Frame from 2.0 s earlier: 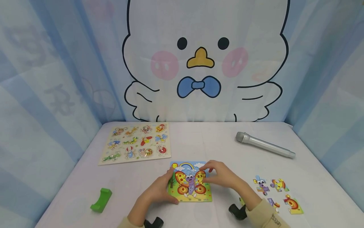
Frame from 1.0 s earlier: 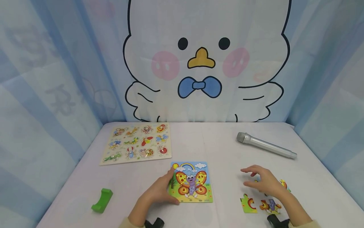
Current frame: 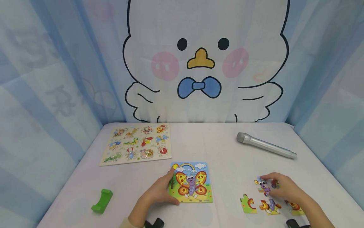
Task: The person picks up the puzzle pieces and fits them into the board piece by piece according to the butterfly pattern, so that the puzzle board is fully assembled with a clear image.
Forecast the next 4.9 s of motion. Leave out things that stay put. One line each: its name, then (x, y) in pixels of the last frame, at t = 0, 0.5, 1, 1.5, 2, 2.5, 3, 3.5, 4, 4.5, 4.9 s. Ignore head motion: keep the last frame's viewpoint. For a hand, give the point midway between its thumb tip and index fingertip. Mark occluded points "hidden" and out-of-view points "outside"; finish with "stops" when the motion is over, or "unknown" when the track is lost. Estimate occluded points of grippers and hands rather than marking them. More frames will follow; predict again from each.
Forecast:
purple butterfly face puzzle piece: (263, 185) (263, 186) (257, 184) (243, 180) (224, 176) (210, 178) (199, 178) (193, 179) stops
right hand: (263, 184) (264, 184) (258, 182) (243, 177) (226, 174) (212, 175) (201, 178) (194, 180) (192, 181) stops

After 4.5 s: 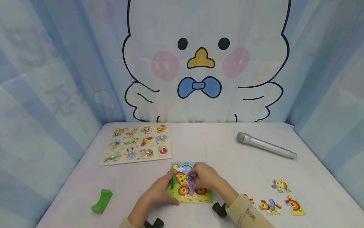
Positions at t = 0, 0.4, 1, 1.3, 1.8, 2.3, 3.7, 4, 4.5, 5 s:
right hand: (191, 182) (191, 181) (191, 180) (193, 177) (207, 175) (226, 173) (275, 180) (279, 181) (282, 184) (282, 185)

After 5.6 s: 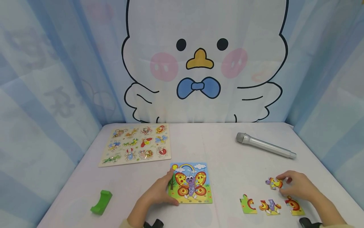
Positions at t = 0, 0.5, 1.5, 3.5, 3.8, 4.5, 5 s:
yellow butterfly wing puzzle piece: (275, 183) (262, 182) (227, 179) (202, 177) stops
right hand: (277, 184) (265, 183) (230, 178) (203, 182) stops

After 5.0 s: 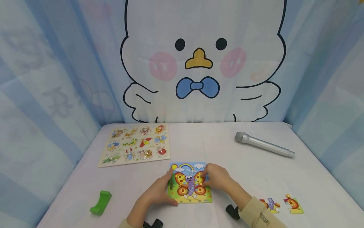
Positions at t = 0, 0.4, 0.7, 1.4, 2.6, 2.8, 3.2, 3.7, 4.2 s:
green corner puzzle piece: (247, 204) (247, 204) (247, 204) (247, 204) (247, 204) (247, 204) (246, 204) (239, 198) (220, 190)
right hand: (202, 182) (202, 180) (205, 179) (224, 180) (247, 204) (248, 204) (247, 204) (239, 198) (222, 188)

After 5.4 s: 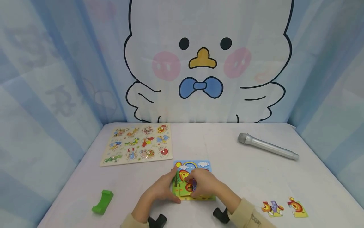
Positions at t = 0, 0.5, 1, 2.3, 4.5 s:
right hand: (189, 188) (184, 189) (184, 188) (184, 188) (248, 189)

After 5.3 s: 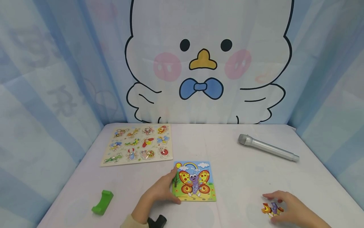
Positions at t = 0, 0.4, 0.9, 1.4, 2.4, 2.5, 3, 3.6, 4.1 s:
butterfly lower body puzzle piece: (272, 210) (273, 210) (272, 211) (268, 207) (246, 196) (243, 195) (230, 191) (216, 188) (203, 188)
right hand: (267, 205) (270, 209) (271, 210) (266, 208) (242, 197) (240, 196) (228, 191) (214, 189) (202, 188)

